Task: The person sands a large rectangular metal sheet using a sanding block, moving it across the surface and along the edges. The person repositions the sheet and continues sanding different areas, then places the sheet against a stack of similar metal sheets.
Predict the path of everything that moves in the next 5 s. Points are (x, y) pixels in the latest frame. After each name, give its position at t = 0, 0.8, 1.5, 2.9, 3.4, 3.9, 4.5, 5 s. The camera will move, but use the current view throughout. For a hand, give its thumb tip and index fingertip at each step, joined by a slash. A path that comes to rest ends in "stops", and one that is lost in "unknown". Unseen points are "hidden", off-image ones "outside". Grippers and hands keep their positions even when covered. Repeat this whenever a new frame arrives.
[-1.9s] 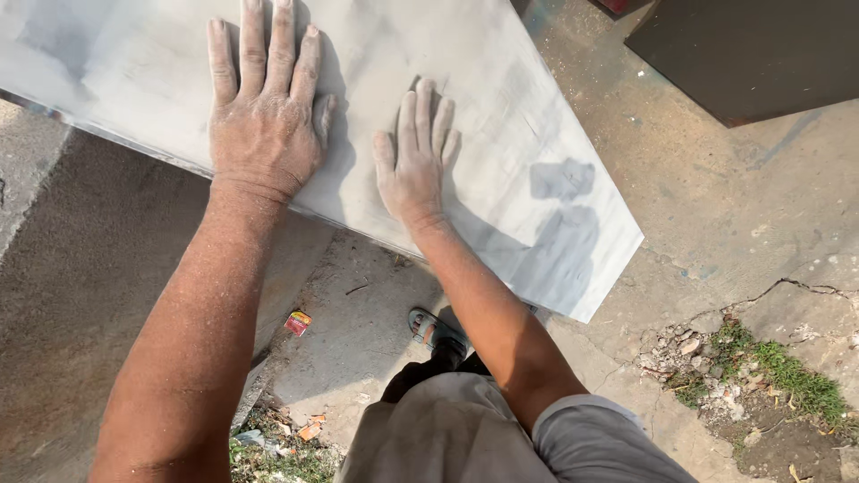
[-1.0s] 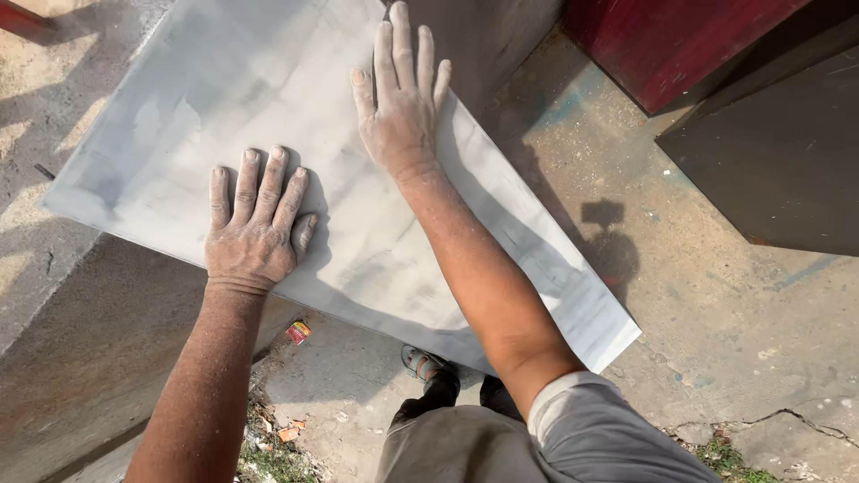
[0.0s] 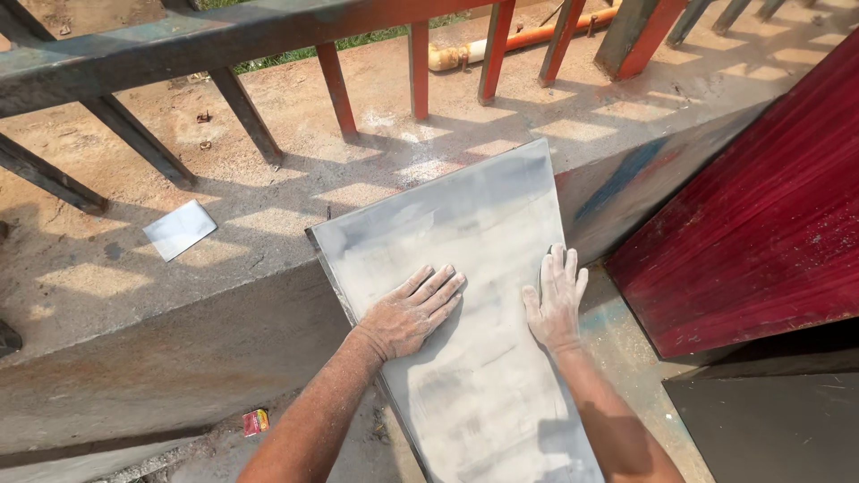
dark folded sandpaper block: (556, 268) (503, 206) (475, 222) (476, 226) (398, 262) (538, 204) (377, 277) (345, 235)
left hand: (444, 328)/(463, 299) (481, 374)/(491, 344) (474, 384)/(488, 356) (465, 392)/(476, 359) (468, 386)/(481, 354) (469, 391)/(474, 368) outside outside
right hand: (527, 280)/(550, 249) (394, 251)/(397, 214) (382, 269)/(387, 228) (427, 260)/(440, 226) (408, 278)/(416, 244) (470, 213)/(497, 179) (359, 321)/(360, 284) (345, 301)/(341, 265)

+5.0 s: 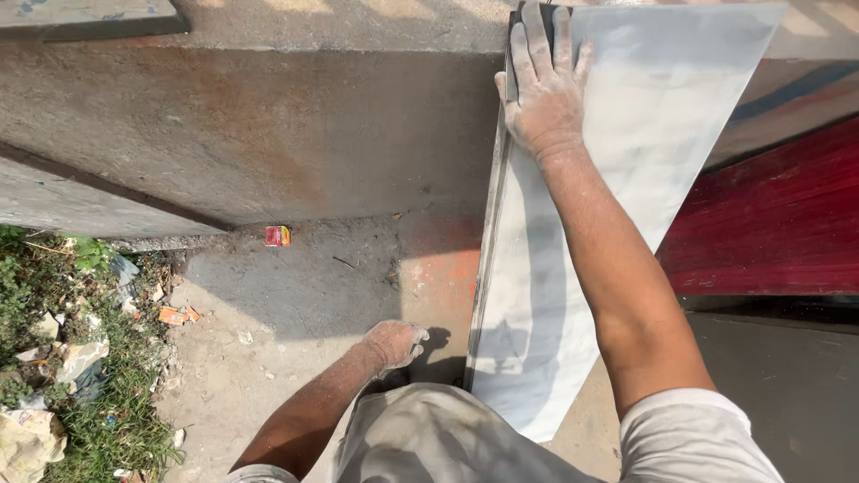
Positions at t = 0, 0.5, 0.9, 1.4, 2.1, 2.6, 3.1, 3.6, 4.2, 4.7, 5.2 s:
dark folded sandpaper block: (533, 40) (504, 355) (537, 247) (530, 52) (549, 213) (604, 45) (606, 91) (612, 260) (642, 124) (697, 24) (687, 181)
left hand: (426, 351)/(428, 335) (537, 399)/(499, 348) (541, 297)/(543, 256) (544, 172)/(537, 125) (555, 246)/(570, 215) (588, 151)/(596, 115) (614, 185)/(614, 144) (624, 252)/(628, 220) (639, 189)/(656, 155) (674, 124)/(683, 85) (680, 217)/(697, 189)
right hand: (497, 117)/(511, 76) (503, 389)/(495, 382) (558, 293)/(598, 263) (581, 215)/(605, 195) (594, 215)/(608, 195) (676, 216)/(675, 216) (670, 213)/(657, 216) (668, 220)/(654, 221) (666, 222)/(652, 221) (667, 231)/(646, 229) (679, 239)/(656, 224)

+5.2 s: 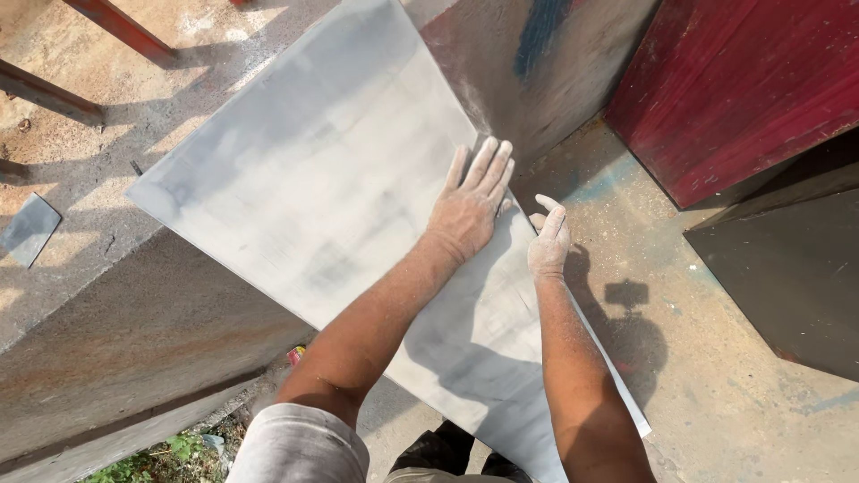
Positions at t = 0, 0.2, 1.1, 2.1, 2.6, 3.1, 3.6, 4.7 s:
dark folded sandpaper block: (485, 164) (458, 131) (352, 6) (212, 282) (262, 286) (350, 337) (406, 355) outside
left hand: (504, 205)/(504, 163) (469, 182)/(482, 139) (393, 54)/outside (230, 262)/(180, 245) (274, 244)/(214, 249) (372, 317)/(324, 321) (441, 373)/(405, 364) (266, 482)/(262, 458)
right hand: (552, 205)/(532, 196) (548, 202)/(531, 194) (534, 208)/(527, 199) (535, 199)/(532, 196) (530, 197)/(526, 194) (535, 198)/(532, 192) (537, 194)/(525, 180) (150, 377)/(105, 356)

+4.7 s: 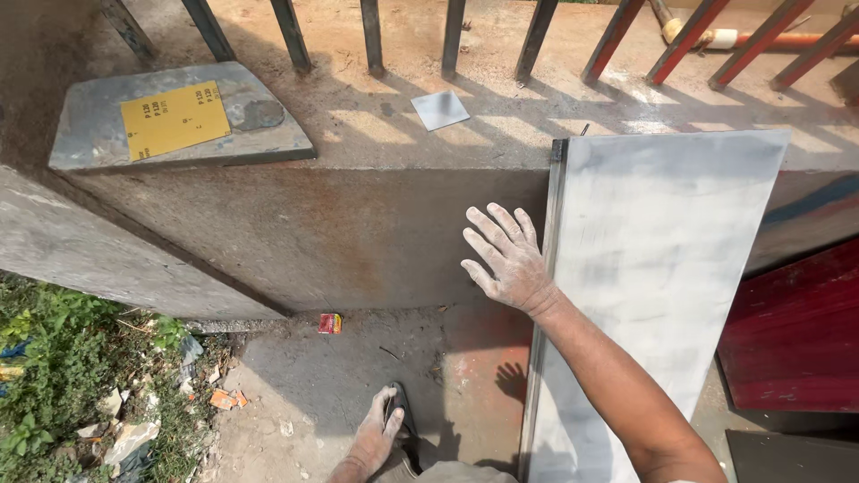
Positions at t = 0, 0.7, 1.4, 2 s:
dark folded sandpaper block: (397, 409) (423, 97) (428, 99) (428, 110)
small flat metal scraper: (440, 110) (525, 249) (523, 226) (521, 241)
left hand: (391, 395)/(381, 374) (437, 111)/(437, 86) (444, 125)/(436, 102) (446, 131)/(436, 102)
right hand: (462, 251)/(465, 217) (512, 251)/(507, 227) (526, 232)/(527, 218) (528, 246)/(527, 224)

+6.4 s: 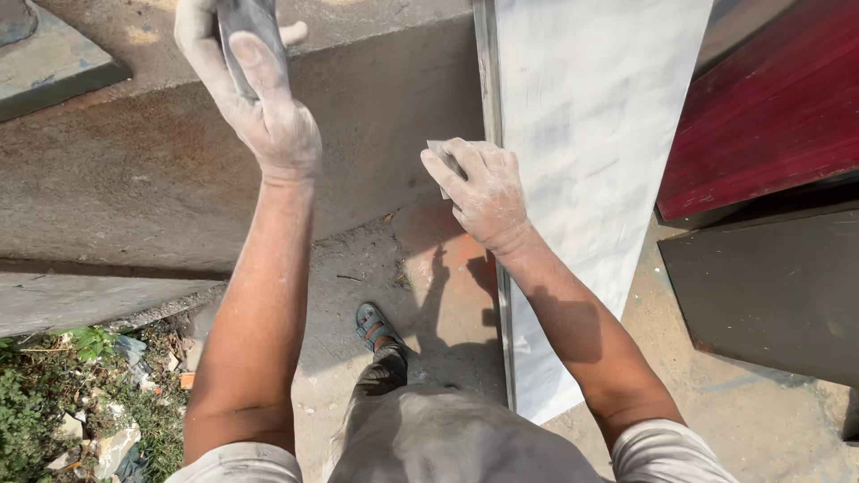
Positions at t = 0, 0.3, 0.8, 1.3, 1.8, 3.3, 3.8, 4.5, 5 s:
dark folded sandpaper block: hidden (358, 198) (608, 302) (506, 113) (544, 125) (607, 210) (597, 212) (545, 270) (548, 293)
small flat metal scraper: (447, 164) outside stops
right hand: (455, 191)/(434, 166) (414, 167)/(424, 136) (595, 325)/(619, 313) (464, 155)/(499, 137) (523, 164)/(550, 151) (592, 206)/(617, 201) (581, 204)/(603, 201) (547, 240)/(569, 234) (541, 263)/(563, 263)

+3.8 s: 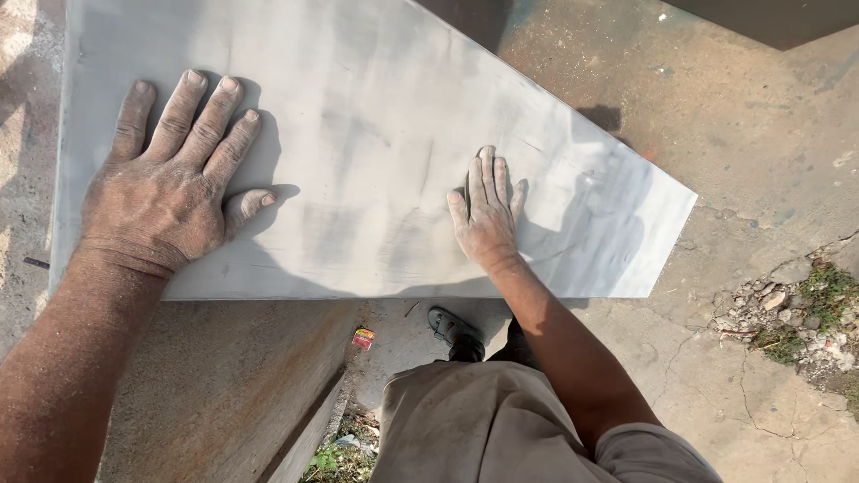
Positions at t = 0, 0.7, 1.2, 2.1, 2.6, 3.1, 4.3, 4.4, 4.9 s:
dark folded sandpaper block: (483, 172) (485, 276) (516, 273) (525, 260) (562, 205) (627, 182) outside outside outside
left hand: (273, 187)/(256, 100) (306, 180)/(268, 104) (481, 207)/(480, 161) (482, 201)/(475, 157) (490, 197)/(480, 155) (486, 199)/(477, 156) (497, 215)/(505, 176) (498, 215)/(506, 172) (493, 216)/(503, 163)
right hand: (458, 187)/(480, 150) (462, 248)/(481, 212) (485, 256)/(509, 225) (501, 248)/(526, 221) (536, 223)/(559, 204) (593, 191)/(609, 179) outside outside outside

